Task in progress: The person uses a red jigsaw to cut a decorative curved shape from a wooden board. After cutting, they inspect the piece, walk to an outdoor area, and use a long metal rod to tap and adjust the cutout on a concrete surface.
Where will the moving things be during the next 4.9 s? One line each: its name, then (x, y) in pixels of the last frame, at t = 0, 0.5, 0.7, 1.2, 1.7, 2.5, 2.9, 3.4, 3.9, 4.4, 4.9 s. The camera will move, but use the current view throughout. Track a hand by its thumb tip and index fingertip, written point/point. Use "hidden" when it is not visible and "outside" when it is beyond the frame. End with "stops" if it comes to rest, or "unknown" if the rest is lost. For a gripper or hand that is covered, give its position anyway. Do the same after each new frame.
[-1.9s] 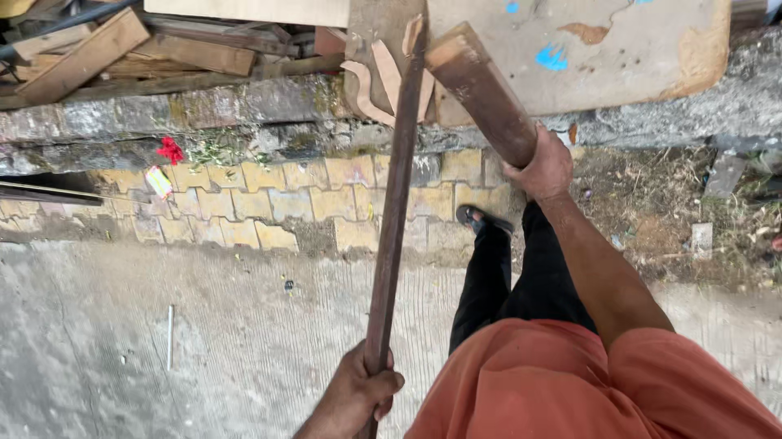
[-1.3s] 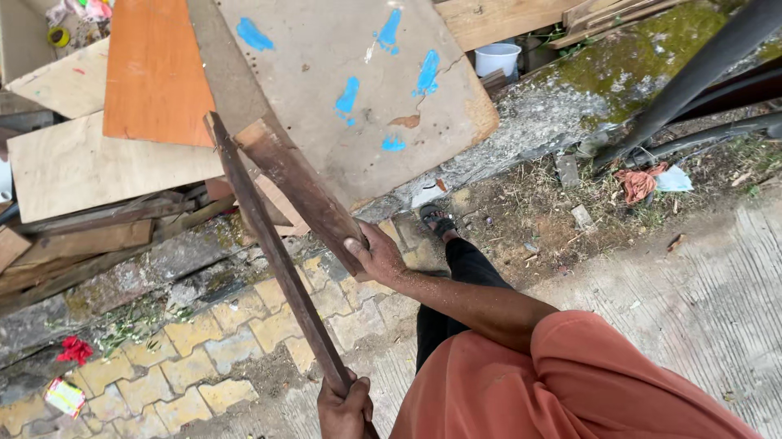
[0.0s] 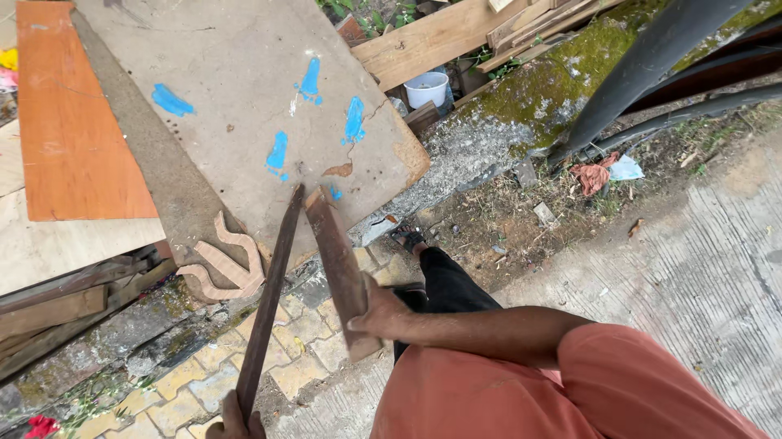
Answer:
long dark wooden stick: (254, 360) (143, 318) (135, 275) (124, 157) (150, 177) (120, 135) (76, 131) (38, 229) (129, 362) (247, 379) (288, 414)
short dark wooden plank: (342, 271) (326, 260) (323, 238) (329, 208) (335, 180) (332, 190) (350, 205) (360, 209) (375, 98) hidden hidden
left hand: (244, 397)/(232, 378) (139, 353)/(116, 351) (158, 301)/(152, 297) (198, 201)/(192, 187) (86, 172)/(78, 159) (56, 177)/(48, 162) (64, 164)/(58, 161) (28, 229)/(26, 233) (144, 345)/(141, 352) (244, 412)/(230, 417) (302, 432)/outside
right hand: (348, 326)/(365, 270) (333, 300)/(339, 238) (344, 275)/(328, 235) (351, 261)/(341, 214) (391, 198)/(361, 164) (376, 217)/(364, 175) (395, 250)/(379, 207) (396, 256)/(383, 218) (382, 143)/(378, 95) (286, 262)/(245, 263) (300, 309)/(275, 309)

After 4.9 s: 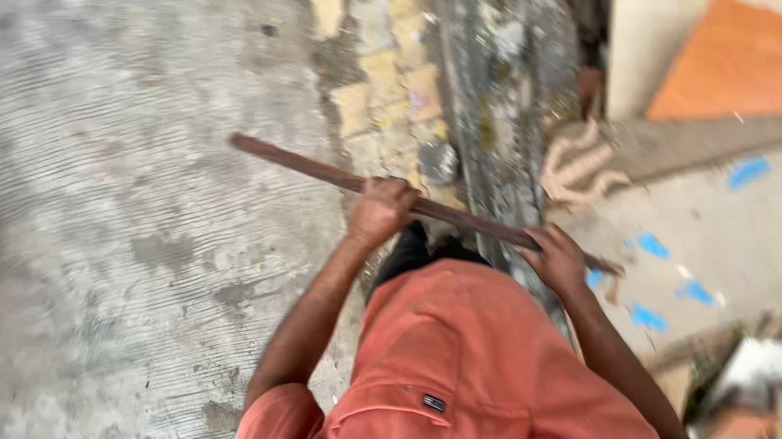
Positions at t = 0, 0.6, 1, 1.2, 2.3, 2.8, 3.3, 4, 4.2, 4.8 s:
long dark wooden stick: (425, 206) (374, 229) (327, 291) (336, 329) (106, 268) outside outside outside outside outside
trident-shaped plywood cutout: (580, 168) (579, 173) (577, 169) (552, 146) (133, 229) (15, 213) outside outside outside outside
left hand: (414, 222)/(414, 198) (353, 254)/(343, 256) (332, 310)/(336, 327) (339, 330)/(352, 348) (131, 272)/(140, 268) (27, 248)/(26, 252) outside outside outside outside
right hand: (517, 252)/(526, 231) (541, 219)/(569, 197) (542, 197)/(555, 189) (529, 179)/(545, 163) (180, 242)/(143, 234) outside outside outside outside outside

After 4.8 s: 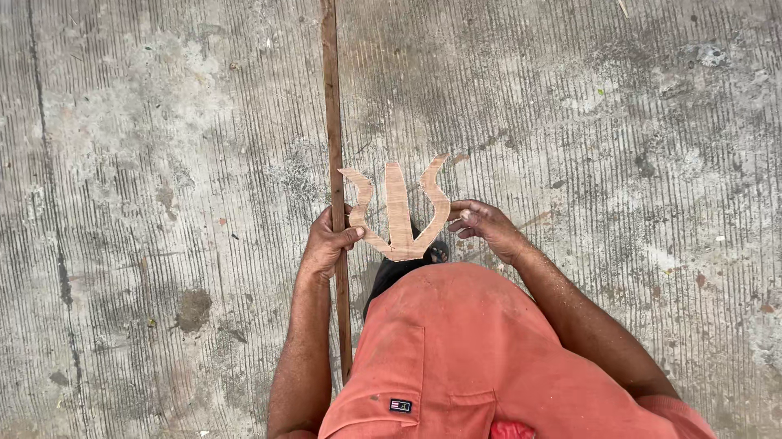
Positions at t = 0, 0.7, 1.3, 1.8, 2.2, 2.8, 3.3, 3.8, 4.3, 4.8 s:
long dark wooden stick: (335, 159) outside outside outside outside outside outside outside outside outside
trident-shaped plywood cutout: (397, 210) (450, 9) outside outside outside outside outside outside outside outside
left hand: (364, 230)/(353, 212) (413, 8)/outside outside outside outside outside outside outside outside outside
right hand: (463, 212)/(454, 206) (486, 35)/(480, 39) outside outside outside outside outside outside outside outside

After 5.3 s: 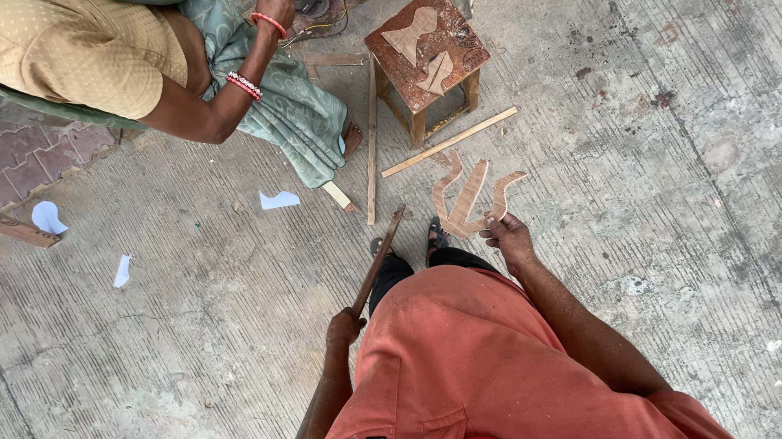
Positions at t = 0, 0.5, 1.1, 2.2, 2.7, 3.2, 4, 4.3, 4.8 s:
long dark wooden stick: (359, 302) (363, 302) (362, 291) (357, 226) (414, 238) (440, 244) (393, 258) (377, 265) (410, 282)
trident-shaped plywood cutout: (470, 195) (472, 195) (477, 190) (449, 93) (437, 82) stops
curved axe-blade plywood piece: (409, 35) (409, 35) (409, 35) (409, 35) (409, 35) (405, 39) (405, 16) (417, 60) (424, 98)
left hand: (369, 318)/(357, 312) (372, 316)/(361, 313) (371, 305)/(359, 299) (368, 229)/(361, 233) (429, 240)/(425, 252) (456, 242)/(454, 257) (407, 260)/(396, 268) (392, 267)/(378, 269) (428, 287)/(411, 290)
right hand: (488, 218)/(483, 215) (492, 217)/(486, 217) (496, 213)/(491, 212) (464, 101)/(461, 104) (452, 77)/(454, 79) (435, 52)/(414, 25) (426, 43)/(424, 40) (445, 89)/(440, 84) (464, 125)/(447, 120)

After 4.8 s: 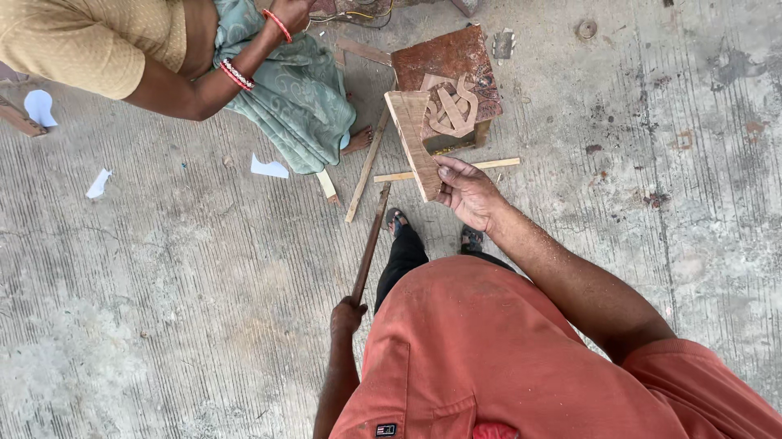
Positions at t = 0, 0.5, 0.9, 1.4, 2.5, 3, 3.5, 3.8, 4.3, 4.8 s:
long dark wooden stick: (358, 290) (402, 322) (407, 320) (409, 318) (318, 209) (287, 233) (315, 240) (321, 243) (334, 241) (335, 239)
curved axe-blade plywood piece: (413, 137) (455, 174) (478, 176) (485, 184) (462, 227) (464, 239) (469, 254) (471, 256) (471, 255) (477, 259)
left hand: (372, 301)/(357, 297) (418, 329)/(408, 331) (422, 330)/(410, 329) (425, 328)/(412, 328) (383, 242)/(365, 218) (366, 240)/(339, 220) (365, 247)/(349, 229) (372, 249)/(357, 235) (405, 244)/(356, 232) (433, 257)/(384, 239)
right hand: (446, 171)/(434, 159) (486, 204)/(470, 192) (505, 207)/(489, 194) (513, 213)/(495, 200) (502, 234)/(489, 228) (505, 238)/(493, 237) (498, 258)/(490, 255) (497, 259)/(490, 259) (496, 262)/(489, 260) (501, 268)/(494, 265)

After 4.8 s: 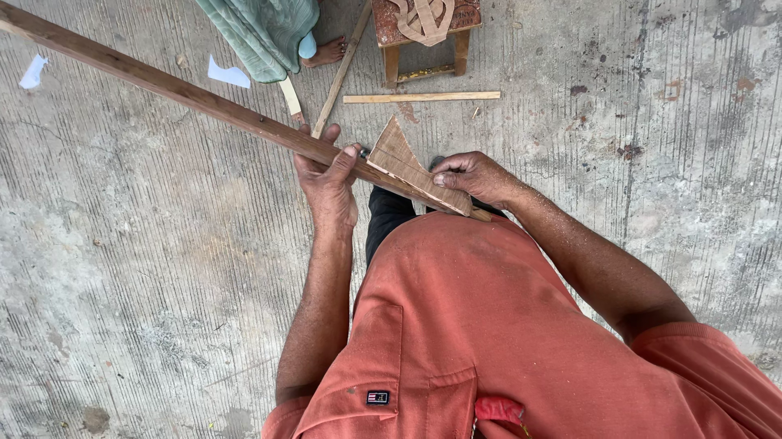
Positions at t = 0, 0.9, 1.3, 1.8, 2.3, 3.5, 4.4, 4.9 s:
long dark wooden stick: (238, 116) (238, 131) (233, 143) (225, 145) (220, 141) (228, 142) (265, 131) (264, 121)
curved axe-blade plywood piece: (409, 166) (398, 168) (388, 168) (387, 166) (386, 169) (388, 172) (403, 164) (409, 163)
left hand: (352, 152)/(305, 129) (355, 159)/(326, 149) (343, 161)/(313, 152) (341, 165)/(312, 154) (342, 166)/(313, 153) (343, 167)/(314, 154) (359, 153)/(325, 139) (364, 147)/(332, 135)
right hand: (437, 182)/(432, 179) (432, 171)/(423, 172) (445, 188)/(436, 184) (444, 181)/(439, 179) (446, 194)/(438, 187) (446, 199)/(437, 191) (451, 190)/(437, 163) (460, 189)/(439, 164)

